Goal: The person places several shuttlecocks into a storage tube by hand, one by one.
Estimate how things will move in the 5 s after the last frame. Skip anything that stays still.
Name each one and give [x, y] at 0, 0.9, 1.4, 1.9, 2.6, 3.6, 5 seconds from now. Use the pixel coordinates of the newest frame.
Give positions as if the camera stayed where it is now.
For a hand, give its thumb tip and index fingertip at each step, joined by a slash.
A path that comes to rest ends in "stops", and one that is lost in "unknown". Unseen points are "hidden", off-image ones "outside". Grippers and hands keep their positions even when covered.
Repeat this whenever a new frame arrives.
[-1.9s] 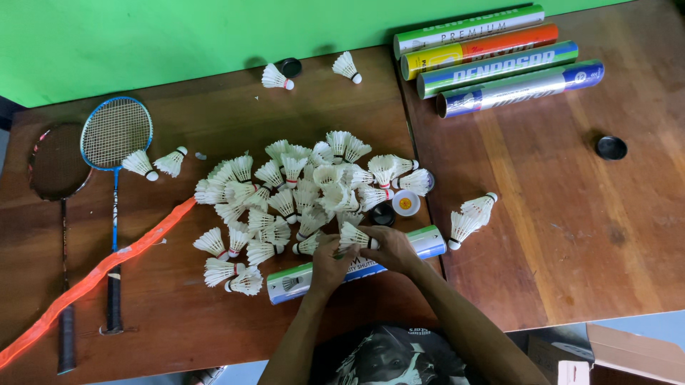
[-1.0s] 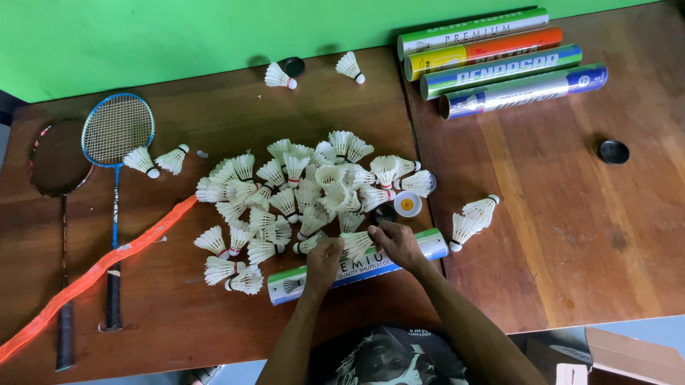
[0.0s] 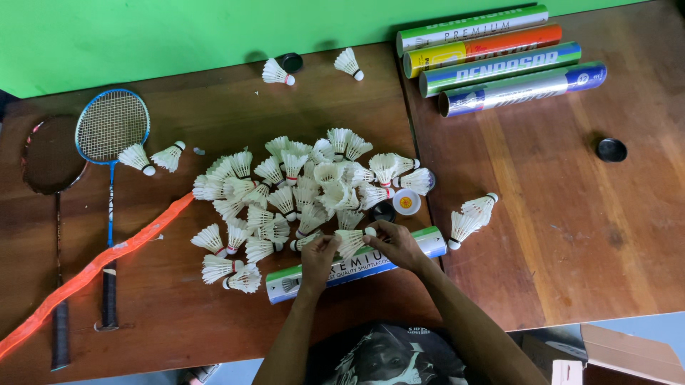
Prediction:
green, white and blue Premium shuttlecock tube: [356, 264] [356, 264] [359, 266] [366, 233] [378, 242] [376, 250] [359, 273]
white feather shuttlecock: [353, 241] [360, 232] [304, 228] [236, 228] [325, 261] hidden hidden
left hand: [340, 235]/[343, 243] [338, 237]/[346, 239] [300, 247]/[295, 244] [218, 247]/[220, 242] [316, 289]/[334, 287] [318, 295]/[344, 272] [280, 353]/[285, 336]
right hand: [361, 240]/[365, 235] [370, 225]/[372, 222] [365, 298]/[355, 247] [389, 257]/[381, 217] [396, 257]/[395, 219] [390, 260]/[390, 221] [381, 277]/[369, 241]

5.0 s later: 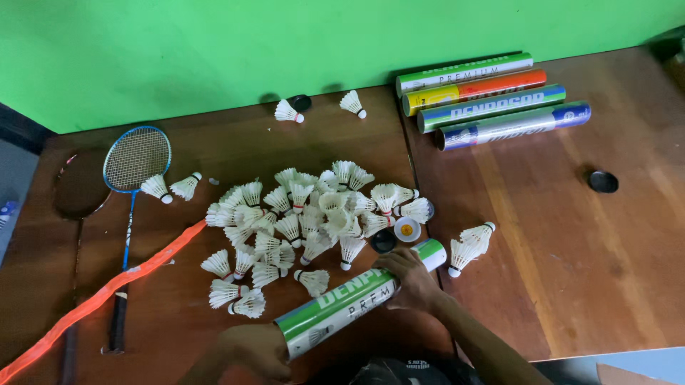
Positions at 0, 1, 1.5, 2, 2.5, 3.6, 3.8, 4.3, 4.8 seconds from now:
green, white and blue Premium shuttlecock tube: [362, 297] [361, 283] [370, 285] stops
white feather shuttlecock: [312, 281] [312, 281] [312, 281] [322, 263] [353, 265] [349, 263] stops
left hand: [284, 376]/[289, 361] [299, 318]/[296, 310] [307, 285]/[299, 267] [303, 269]/[300, 252] [327, 268]/[348, 267] [337, 276]/[338, 270] [350, 274]/[343, 266] [342, 273]/[344, 274] [341, 274]/[344, 274]
right hand: [384, 303]/[372, 266] [372, 298]/[358, 265] [376, 309]/[367, 262] [371, 274]/[371, 255] [363, 270]/[357, 257] [360, 272]/[355, 258] [360, 275]/[354, 255] stops

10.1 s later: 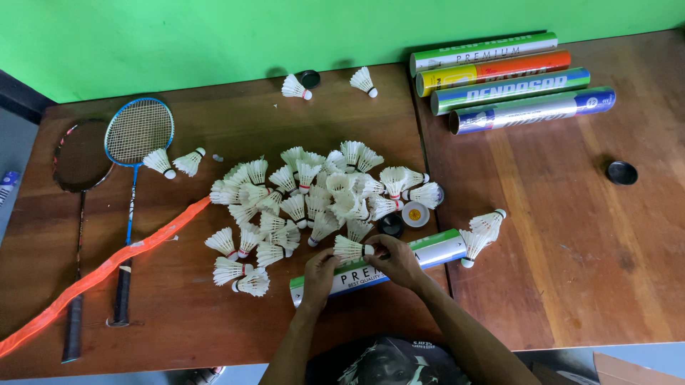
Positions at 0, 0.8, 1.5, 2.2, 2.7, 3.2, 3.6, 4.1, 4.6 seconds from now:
right hand: [364, 260]/[367, 243] [362, 261]/[367, 246] [363, 260]/[367, 244] [363, 261]/[368, 249] [362, 261]/[368, 248] [361, 267]/[367, 252] [366, 271]/[374, 257] [369, 266]/[371, 254] [358, 257]/[364, 251]

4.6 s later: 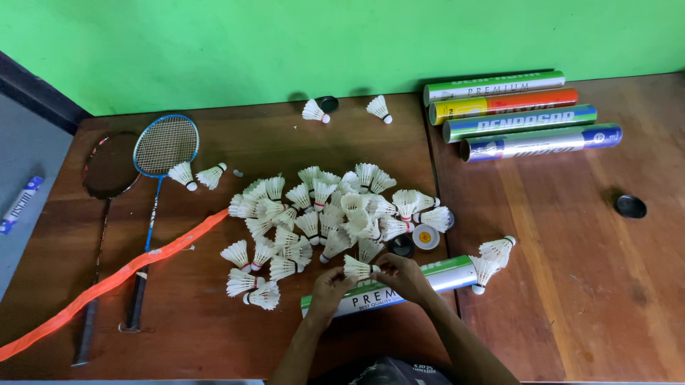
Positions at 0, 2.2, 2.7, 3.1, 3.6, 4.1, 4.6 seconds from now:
green, white and blue Premium shuttlecock tube: [390, 288] [370, 299] [377, 297] [380, 304] [386, 296] [382, 300] [396, 294]
left hand: [355, 278]/[356, 273] outside/[325, 382] [326, 350]/[310, 354] [320, 368]/[311, 357] [337, 353]/[346, 325] [313, 351]/[344, 330] [327, 339]/[341, 306]
right hand: [371, 274]/[377, 269] [380, 322]/[372, 274] [383, 318]/[379, 271] [384, 328]/[380, 276] [393, 316]/[387, 271] [386, 322]/[384, 273] [391, 318]/[377, 275]

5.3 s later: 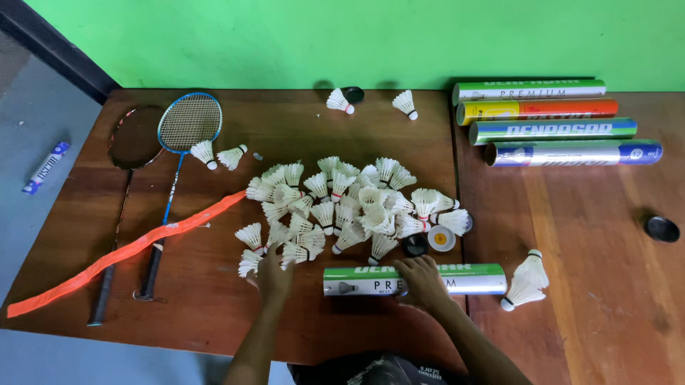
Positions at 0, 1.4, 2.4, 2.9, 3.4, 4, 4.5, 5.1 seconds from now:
green, white and blue Premium shuttlecock tube: [414, 280] [416, 277] [416, 277] [416, 277] [414, 276] [427, 263] stops
white feather shuttlecock: [295, 255] [382, 267] [386, 270] [380, 272] [332, 266] [318, 243] hidden hidden
left hand: [295, 262]/[273, 242] [370, 270]/[376, 265] [369, 274]/[368, 271] [379, 283]/[382, 285] [333, 271]/[328, 277] [301, 254]/[301, 237] [350, 288]/[354, 266] [368, 282]/[343, 281]
right hand: [396, 303]/[391, 263] [391, 275]/[393, 265] [397, 277]/[398, 266] [395, 281]/[395, 267] [401, 296]/[396, 261] [420, 279]/[421, 246] [422, 277]/[425, 245] [426, 280]/[429, 247]

